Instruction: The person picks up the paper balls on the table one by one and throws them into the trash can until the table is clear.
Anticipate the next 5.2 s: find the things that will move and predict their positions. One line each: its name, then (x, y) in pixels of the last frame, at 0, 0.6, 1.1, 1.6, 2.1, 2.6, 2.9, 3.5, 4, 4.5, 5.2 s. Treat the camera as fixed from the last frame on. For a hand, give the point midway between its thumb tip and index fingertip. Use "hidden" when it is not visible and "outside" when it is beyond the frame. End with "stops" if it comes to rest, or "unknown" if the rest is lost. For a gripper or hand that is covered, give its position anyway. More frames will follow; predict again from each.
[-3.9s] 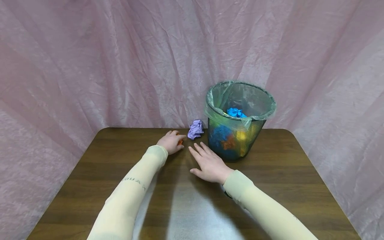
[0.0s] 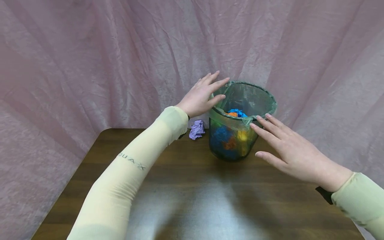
purple paper ball: (197, 130) (197, 130) (197, 130) (200, 129) (201, 135) (202, 140) (205, 146) (200, 158) (189, 162) (182, 148) (188, 122)

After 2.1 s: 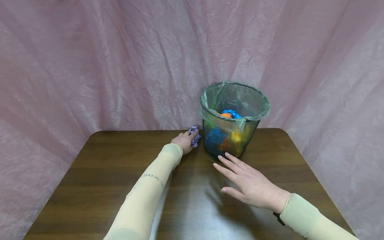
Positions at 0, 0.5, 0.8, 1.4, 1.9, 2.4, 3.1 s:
purple paper ball: (195, 137) (196, 142) (199, 147) (194, 160) (182, 164) (175, 151) (181, 124)
left hand: (194, 138) (193, 144) (196, 145) (193, 158) (182, 164) (176, 151) (180, 123)

